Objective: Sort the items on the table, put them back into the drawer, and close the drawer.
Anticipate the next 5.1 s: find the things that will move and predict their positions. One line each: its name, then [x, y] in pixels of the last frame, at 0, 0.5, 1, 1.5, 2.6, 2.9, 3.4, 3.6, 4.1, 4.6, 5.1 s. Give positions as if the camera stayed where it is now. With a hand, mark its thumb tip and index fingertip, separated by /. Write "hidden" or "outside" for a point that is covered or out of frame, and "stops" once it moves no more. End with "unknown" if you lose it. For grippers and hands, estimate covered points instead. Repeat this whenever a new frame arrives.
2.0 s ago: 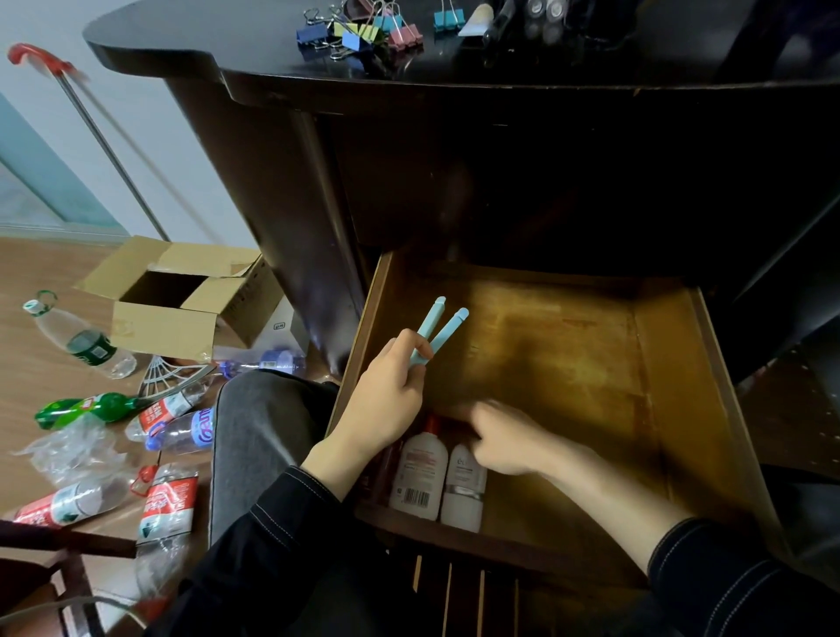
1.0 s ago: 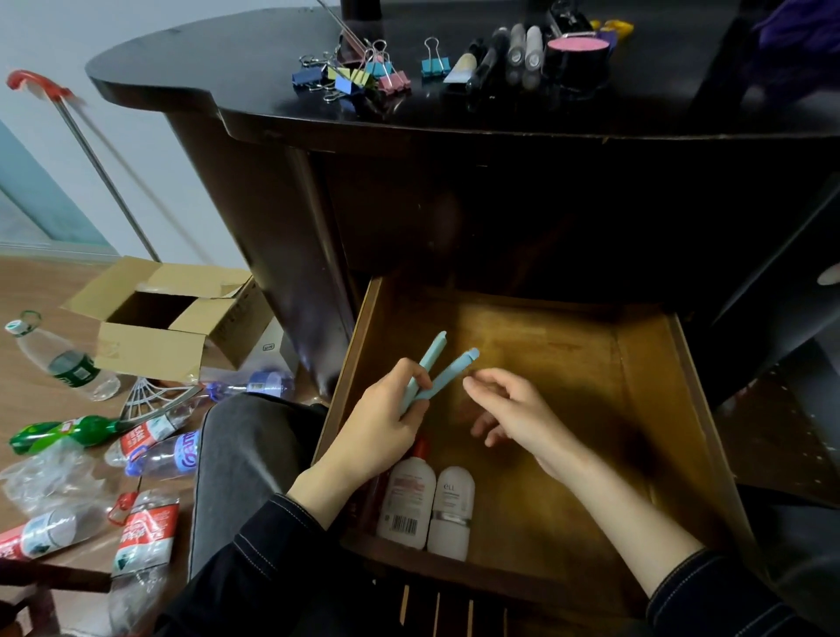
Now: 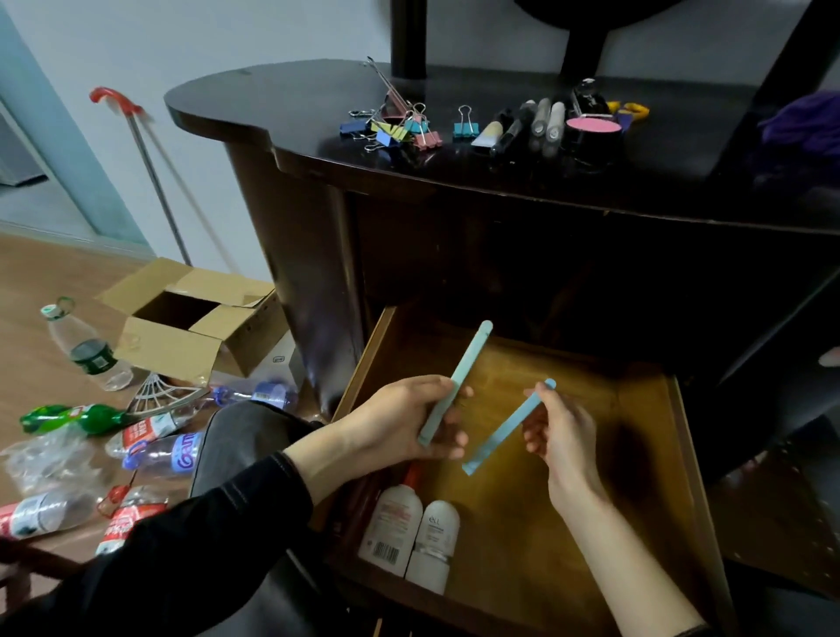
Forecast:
light blue sealing clip: [508, 427] [586, 503] [615, 570] [633, 576] stops
mint green sealing clip: [455, 382] [530, 448] [523, 460] [522, 457] [520, 465] [528, 472] [603, 526] [613, 552] [620, 576] stops
left hand: [455, 391]/[473, 400] [530, 464]/[531, 468] [521, 480]/[529, 461] [518, 477]/[527, 460] [531, 477]/[528, 465] [538, 489]/[537, 479] [508, 496]/[521, 486] [501, 505]/[514, 500] [503, 504]/[511, 505] [506, 503]/[514, 503] [506, 505]/[518, 500]
right hand: [540, 387]/[525, 396] [588, 459]/[590, 472] [613, 509]/[606, 506] [629, 505]/[618, 490] [562, 470]/[558, 438] [542, 424]/[538, 414] [592, 464]/[588, 464] [615, 482]/[608, 482] [622, 491]/[615, 496] [615, 515]/[609, 498] [622, 493]/[608, 497]

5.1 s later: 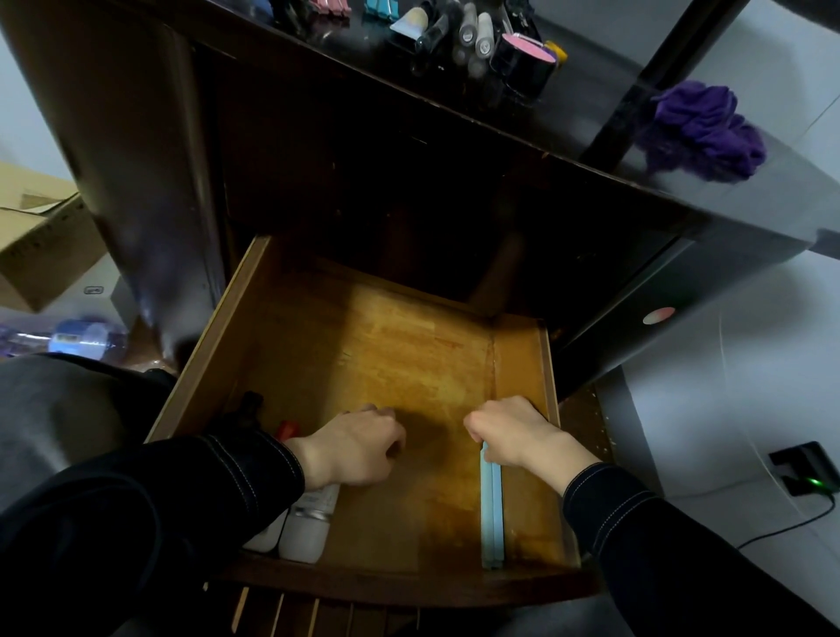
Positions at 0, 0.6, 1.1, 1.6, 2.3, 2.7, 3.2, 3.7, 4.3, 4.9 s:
orange and blue scissors: [556, 53] [556, 53] [556, 53] [556, 53] [556, 53] [556, 53] [550, 23] [562, 66] [657, 57] [674, 58]
black and chrome stapler: [520, 18] [520, 18] [520, 18] [520, 18] [520, 18] [520, 18] [520, 18] [520, 18] [520, 18] [556, 32]
left hand: [391, 455]/[402, 448] [391, 455]/[399, 450] [389, 455]/[397, 451] [424, 371]/[428, 363] outside [466, 55]/[451, 12] [471, 46]/[440, 14] [469, 41]/[434, 14] outside [543, 30]/[551, 4]
right hand: [493, 433]/[481, 437] [480, 445]/[480, 436] [474, 449]/[483, 441] [487, 353]/[492, 362] [530, 88]/[541, 92] [558, 59]/[566, 76] [558, 1]/outside [571, 63]/[576, 78] [665, 62]/[669, 51] [690, 56]/[708, 47]

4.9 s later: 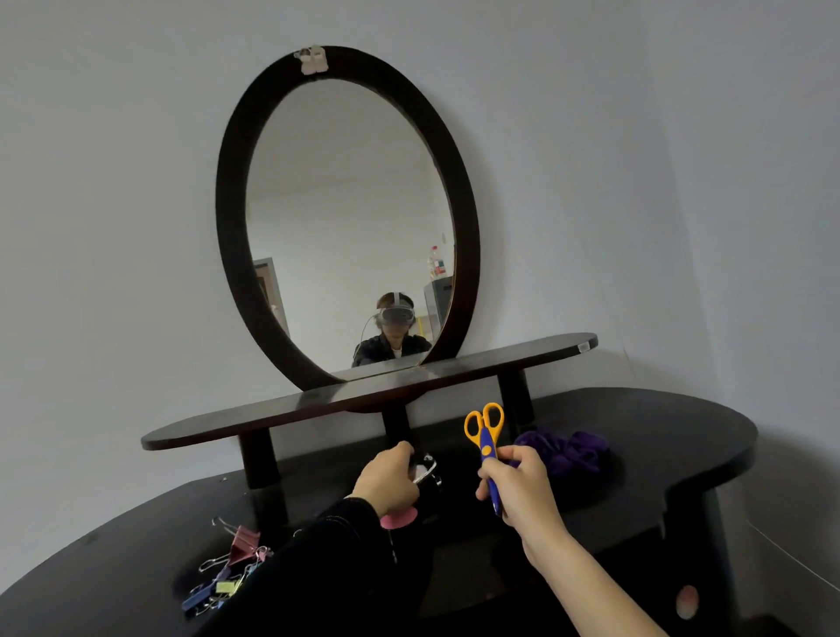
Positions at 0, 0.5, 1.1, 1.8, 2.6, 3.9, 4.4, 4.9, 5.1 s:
orange and blue scissors: [488, 449] [492, 449] outside outside outside outside stops
black and chrome stapler: [420, 472] [402, 459] outside outside outside outside outside outside outside
left hand: [411, 480]/[409, 460] [415, 476]/[393, 447] outside outside outside outside outside outside outside
right hand: [481, 469]/[488, 455] [472, 471]/[468, 464] outside outside outside outside outside outside outside

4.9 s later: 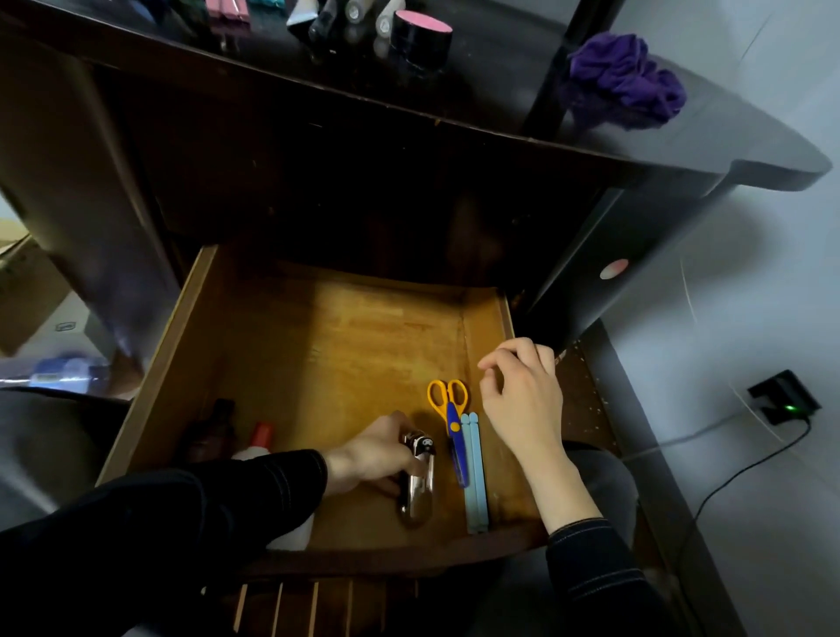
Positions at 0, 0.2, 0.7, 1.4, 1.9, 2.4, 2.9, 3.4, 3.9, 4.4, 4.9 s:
black and chrome stapler: [417, 478] [430, 476] [440, 484] [446, 493] [446, 492] [448, 494] [446, 485] stops
black jar with pink lid: [421, 37] [421, 37] [421, 37] [421, 37] [421, 37] [421, 37] [421, 37] [421, 37] [421, 37] [421, 37] [446, 40]
left hand: [424, 468]/[418, 432] [438, 458]/[428, 437] [427, 464]/[431, 444] [435, 476]/[432, 469] [442, 474]/[430, 448] [441, 479]/[432, 449] [426, 459]/[421, 435] [376, 298]/[382, 302] outside [368, 1]/outside [366, 3]/outside
right hand: [492, 373]/[485, 369] [492, 375]/[485, 372] [491, 376]/[486, 374] [489, 377]/[482, 374] [489, 376]/[483, 374] [489, 377]/[483, 375] [490, 376]/[485, 373] [485, 295]/[475, 286] [443, 68]/[453, 66] [431, 45]/[471, 26] [414, 15]/outside

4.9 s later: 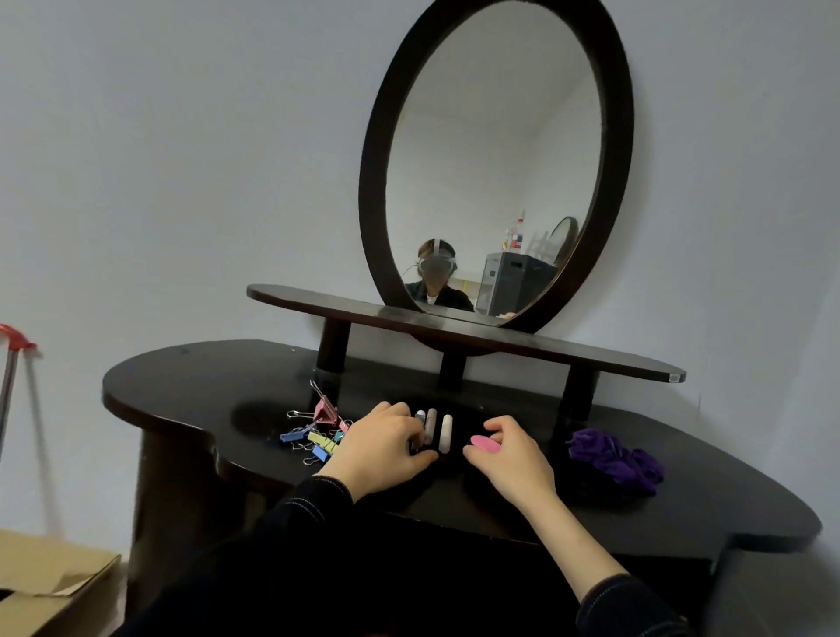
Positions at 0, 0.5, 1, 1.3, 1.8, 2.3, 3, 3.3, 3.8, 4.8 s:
black jar with pink lid: [483, 450] [494, 451] [505, 451] stops
gray-beige cosmetic pen: [429, 426] [429, 426] [436, 426] [438, 425] [455, 416] [469, 410] [487, 409] [501, 436] outside outside
pale pink cosmetic pen: [446, 433] [446, 433] [447, 430] [448, 427] [449, 423] [460, 420] [474, 420] hidden hidden outside
black and silver makeup brush: hidden hidden hidden hidden hidden hidden [441, 406] [459, 478] outside outside
black cosmetic pen: hidden hidden hidden hidden hidden hidden [463, 399] [487, 462] outside outside
left hand: [438, 450]/[421, 443] [405, 438]/[406, 436] [389, 434]/[391, 435] [404, 438]/[388, 430] [391, 431]/[390, 425] [395, 430]/[391, 421] [440, 420]/[442, 422] [496, 487]/[497, 500] outside outside
right hand: [464, 444]/[484, 421] [458, 427]/[461, 414] [430, 435]/[441, 425] [448, 438]/[454, 419] [454, 427]/[454, 418] [465, 431]/[462, 420] [482, 423]/[472, 423] [493, 470]/[478, 457] outside outside

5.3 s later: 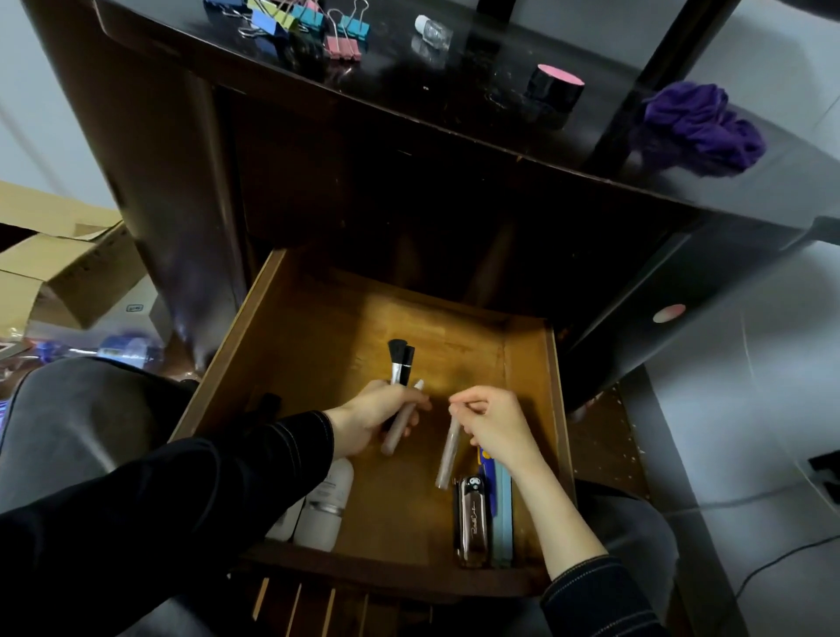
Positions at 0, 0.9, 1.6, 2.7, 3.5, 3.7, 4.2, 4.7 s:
gray-beige cosmetic pen: [449, 450] [451, 516] stops
pale pink cosmetic pen: [400, 420] [403, 428] [419, 438] [436, 477] [435, 520] stops
black and silver makeup brush: [396, 370] [399, 377] [402, 385] [396, 378] [397, 377] [404, 381] [426, 403] [473, 396]
black cosmetic pen: [406, 368] [411, 375] [419, 386] [412, 378] [413, 379] [415, 378] [444, 374] [429, 382]
left hand: [430, 400]/[430, 409] [420, 400]/[422, 416] [421, 420]/[432, 420] [413, 403]/[417, 411] [412, 404]/[416, 412] [416, 402]/[413, 406] [440, 417]/[435, 411] [456, 413]/[428, 409]
right hand: [452, 405]/[446, 398] [435, 467]/[439, 469] [450, 400]/[444, 399] [432, 431]/[432, 429] [424, 469]/[435, 474] [450, 394]/[449, 415] [431, 389]/[442, 380] [485, 375]/[490, 364]

